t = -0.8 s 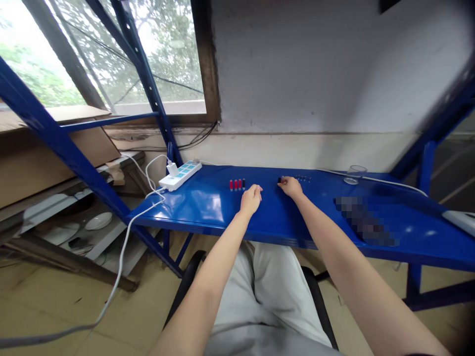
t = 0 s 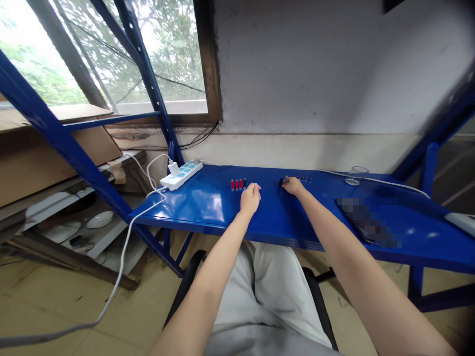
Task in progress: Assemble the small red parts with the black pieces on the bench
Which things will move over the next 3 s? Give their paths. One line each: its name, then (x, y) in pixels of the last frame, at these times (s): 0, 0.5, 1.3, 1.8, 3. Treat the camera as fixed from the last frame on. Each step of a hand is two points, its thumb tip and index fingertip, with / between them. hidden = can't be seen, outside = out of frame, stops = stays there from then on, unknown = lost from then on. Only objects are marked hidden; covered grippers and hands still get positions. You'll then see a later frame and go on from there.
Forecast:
black pen grip: (245, 183) (245, 183) (246, 185) (255, 187) (264, 188)
clear pen barrel: (245, 178) (245, 178) (246, 181) hidden (268, 188)
left hand: (256, 185)/(261, 190) (230, 182)/(239, 185) (228, 183)/(237, 185) (258, 183)/(253, 180) (260, 183)/(260, 183)
right hand: (283, 187)/(283, 185) (269, 190)/(267, 190) (244, 189)/(245, 188) (259, 186)/(258, 187) (271, 183)/(270, 191)

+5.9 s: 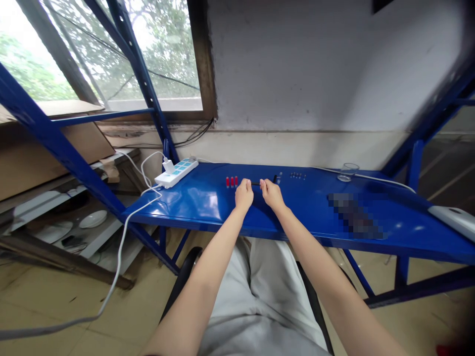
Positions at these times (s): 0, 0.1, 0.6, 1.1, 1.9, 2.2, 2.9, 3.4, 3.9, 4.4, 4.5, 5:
black pen grip: (255, 184) (255, 184) (252, 185) (255, 183) (251, 184) (255, 182) (245, 181) (243, 180) (256, 186) (256, 185) (256, 185) (264, 183)
clear pen barrel: (260, 184) (259, 184) (256, 185) (260, 183) (257, 184) (260, 183) (255, 183) (255, 183) (259, 181) (262, 188) (262, 188) (269, 187)
right hand: (261, 181)/(261, 189) (260, 181)/(260, 190) (258, 183)/(258, 191) (262, 181)/(262, 189) (261, 182)/(260, 190) (264, 180)/(262, 188) (259, 184)/(257, 186) (258, 187)/(256, 186) (260, 184)/(258, 184) (256, 189)/(256, 188) (256, 189)/(256, 189) (264, 187)/(264, 187)

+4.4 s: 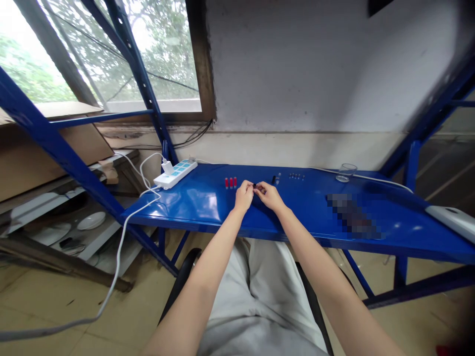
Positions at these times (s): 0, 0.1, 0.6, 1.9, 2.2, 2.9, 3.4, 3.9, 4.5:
black pen grip: (255, 186) (254, 186) (263, 184) (273, 180) stops
clear pen barrel: (260, 189) (260, 189) (268, 188) hidden (282, 184) (278, 181) stops
left hand: (251, 187)/(254, 189) (251, 187)/(253, 188) (248, 186)/(252, 186) (249, 187)/(254, 187) (250, 187)/(254, 187) (250, 187)/(254, 187) (250, 188)/(254, 187) (248, 184)/(252, 185) (234, 178)/(233, 175)
right hand: (255, 189)/(255, 189) (254, 190)/(254, 189) (263, 188)/(263, 187) (273, 184)/(275, 185) (281, 187)/(280, 185) (277, 186)/(278, 186) (277, 186)/(278, 186) (277, 187)/(279, 187) (262, 189)/(260, 191)

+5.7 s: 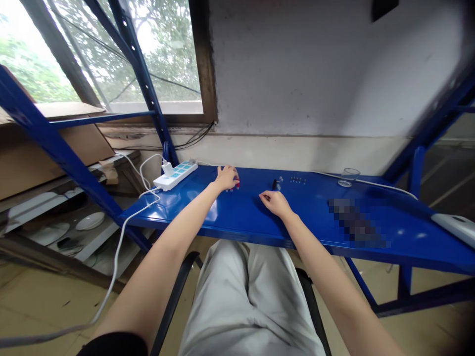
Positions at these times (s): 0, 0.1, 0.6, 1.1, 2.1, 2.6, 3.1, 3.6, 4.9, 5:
red pen grip: (238, 184) (240, 183) (261, 178) (262, 187) (257, 188) (256, 190) (257, 191) (264, 189) (275, 187) (275, 187)
clear pen barrel: (237, 178) (238, 177) (266, 181) (266, 186) (263, 189) (262, 185) (261, 188) (270, 193) hidden hidden
left hand: (238, 181)/(238, 182) (241, 179)/(240, 180) (259, 176)/(259, 176) (260, 187)/(259, 187) (254, 183)/(254, 190) (253, 184)/(253, 188) (256, 186)/(257, 189) (255, 188)/(256, 188) (255, 193)/(258, 192) (254, 193)/(258, 192)
right hand: (260, 196)/(259, 199) (261, 195)/(259, 198) (268, 186)/(265, 183) (269, 185)/(267, 189) (263, 191)/(261, 189) (264, 189)/(264, 189) (257, 194)/(258, 194) (263, 193)/(264, 194) (274, 191)/(276, 193) (274, 192)/(276, 193)

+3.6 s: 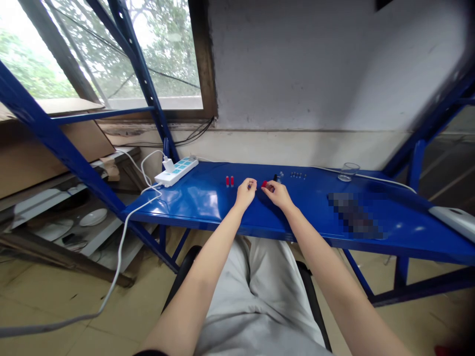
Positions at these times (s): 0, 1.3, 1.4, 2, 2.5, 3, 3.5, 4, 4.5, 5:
red pen grip: (265, 184) (275, 182) stops
clear pen barrel: (270, 188) hidden hidden (280, 182) stops
red pen grip: (232, 181) (232, 181) (232, 181) (232, 181) (232, 181) (232, 181) (232, 181) (232, 181) (237, 178) (255, 179)
clear pen barrel: hidden (232, 175) (232, 175) (232, 175) (232, 175) (232, 175) (233, 175) (234, 174) (235, 174) (261, 179)
left hand: (256, 183)/(257, 183) (255, 188)/(259, 187) (255, 187)/(259, 186) (255, 188)/(259, 187) (255, 188)/(259, 187) (255, 188)/(259, 187) (235, 167)/(236, 164) (232, 177)/(232, 176) (238, 176)/(239, 177) (250, 175)/(253, 176)
right hand: (263, 188)/(264, 189) (275, 186)/(276, 188) (274, 187)/(277, 188) (279, 187)/(280, 189) (279, 187)/(280, 187) (279, 186)/(280, 186) (278, 187)/(280, 186) (283, 186)/(283, 187) (284, 180)/(282, 183) (265, 183)/(264, 180)

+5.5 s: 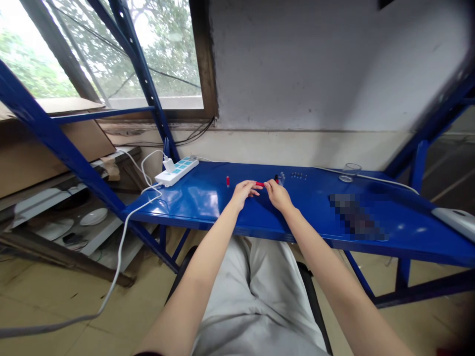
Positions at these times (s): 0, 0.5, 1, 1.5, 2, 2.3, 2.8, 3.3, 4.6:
red pen grip: (259, 185) (256, 183) (255, 183) (254, 183) (251, 181) (255, 182) (263, 186) (274, 183) (276, 185)
clear pen barrel: (263, 185) (263, 182) (261, 183) (260, 183) (269, 179) (280, 183) stops
left hand: (255, 182)/(257, 183) (252, 181)/(254, 182) (252, 178)/(253, 180) (255, 180)/(254, 181) (251, 177)/(250, 179) (258, 184)/(256, 184) (265, 188)/(264, 187) (277, 186)/(276, 186) (274, 186)/(268, 184)
right hand: (265, 184)/(264, 187) (267, 183)/(266, 184) (264, 186)/(263, 184) (264, 187)/(262, 185) (268, 186)/(268, 184) (278, 189)/(279, 189) (281, 189)/(282, 190) (282, 189)/(282, 190) (288, 191)/(288, 188)

